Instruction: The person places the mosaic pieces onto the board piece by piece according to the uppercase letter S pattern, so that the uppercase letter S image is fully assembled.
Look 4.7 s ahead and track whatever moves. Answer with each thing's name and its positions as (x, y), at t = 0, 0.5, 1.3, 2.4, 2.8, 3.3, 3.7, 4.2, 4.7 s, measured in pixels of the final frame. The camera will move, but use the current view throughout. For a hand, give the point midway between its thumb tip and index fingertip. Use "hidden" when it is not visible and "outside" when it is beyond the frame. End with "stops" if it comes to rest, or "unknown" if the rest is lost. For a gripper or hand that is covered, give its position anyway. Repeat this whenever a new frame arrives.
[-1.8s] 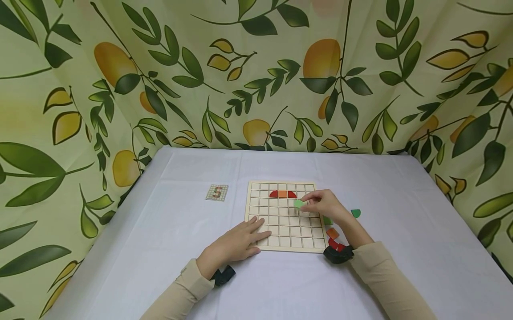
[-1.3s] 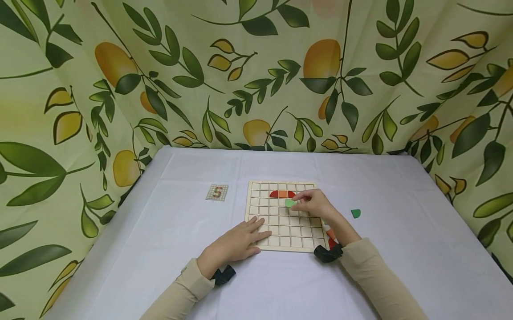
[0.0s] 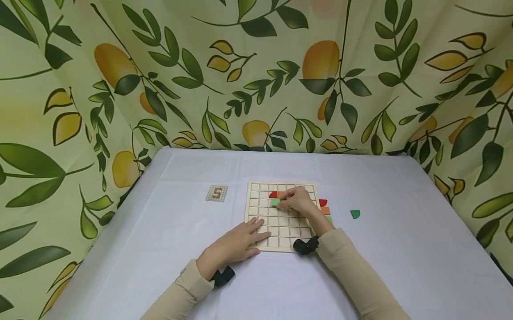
right hand: (280, 205) (278, 204) (278, 203) (283, 207) (290, 206) (301, 207) (310, 210) (320, 214) (335, 218)

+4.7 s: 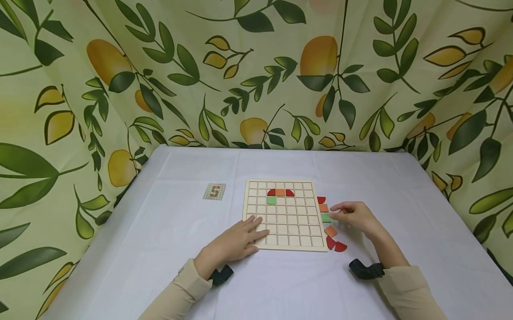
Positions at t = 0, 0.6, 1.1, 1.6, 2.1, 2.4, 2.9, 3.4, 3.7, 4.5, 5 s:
dark green quarter-circle tile: (353, 211) (353, 211) (354, 211) (354, 215) (354, 217) (353, 217) (345, 214) (337, 214) (332, 212) (313, 210) (304, 209)
right hand: (334, 215) (349, 215) (358, 214) (359, 219) (360, 219) (360, 220) (352, 218) (343, 217) (337, 215) (319, 212) (308, 212)

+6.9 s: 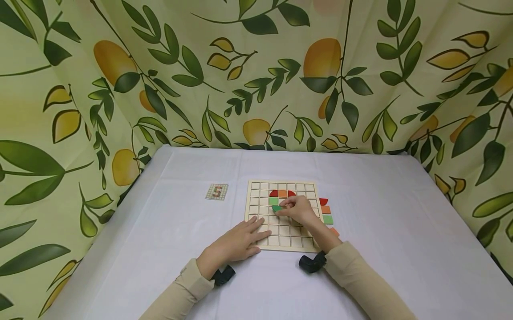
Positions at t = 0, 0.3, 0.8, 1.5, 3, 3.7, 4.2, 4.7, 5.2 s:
right hand: (280, 211) (278, 212) (278, 212) (278, 212) (288, 216) (303, 220) (314, 221) (322, 229) (333, 233)

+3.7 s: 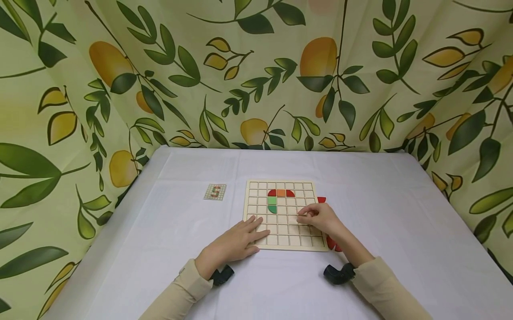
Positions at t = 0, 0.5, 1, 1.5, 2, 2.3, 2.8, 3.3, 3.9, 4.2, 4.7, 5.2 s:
orange square tile: (331, 231) (331, 231) (331, 231) (331, 231) (330, 231) (330, 232) (331, 231) (330, 230) (326, 223) (324, 220) (317, 216) (309, 214)
right hand: (302, 219) (312, 220) (320, 227) (331, 231) (336, 233) (337, 234) (337, 235) (337, 232) (332, 227) (331, 224) (323, 220) (314, 218)

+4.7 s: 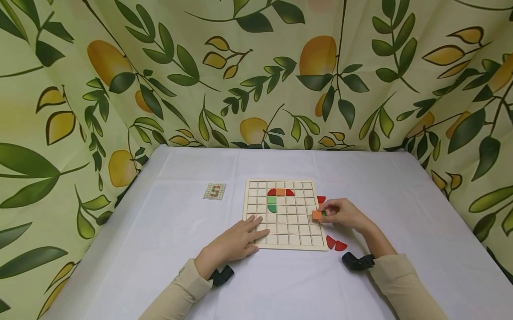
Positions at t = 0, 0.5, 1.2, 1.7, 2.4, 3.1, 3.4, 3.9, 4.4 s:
orange square tile: (317, 215) (309, 213) (301, 211) (297, 210) (289, 209) (283, 208) stops
right hand: (323, 219) (314, 217) (307, 214) (302, 214) (294, 213) (288, 212) stops

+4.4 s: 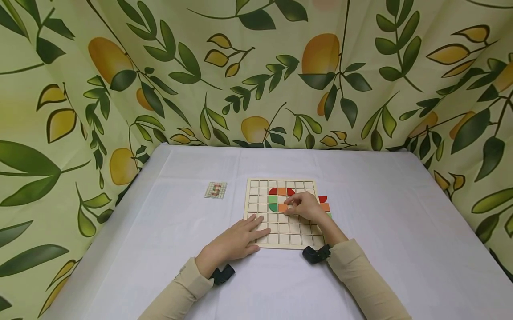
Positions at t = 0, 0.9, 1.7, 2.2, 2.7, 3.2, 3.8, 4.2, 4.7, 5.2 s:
right hand: (287, 211) (294, 211) (307, 220) (318, 227) (328, 235) (333, 241) (334, 244) (335, 242) (339, 235) (339, 237)

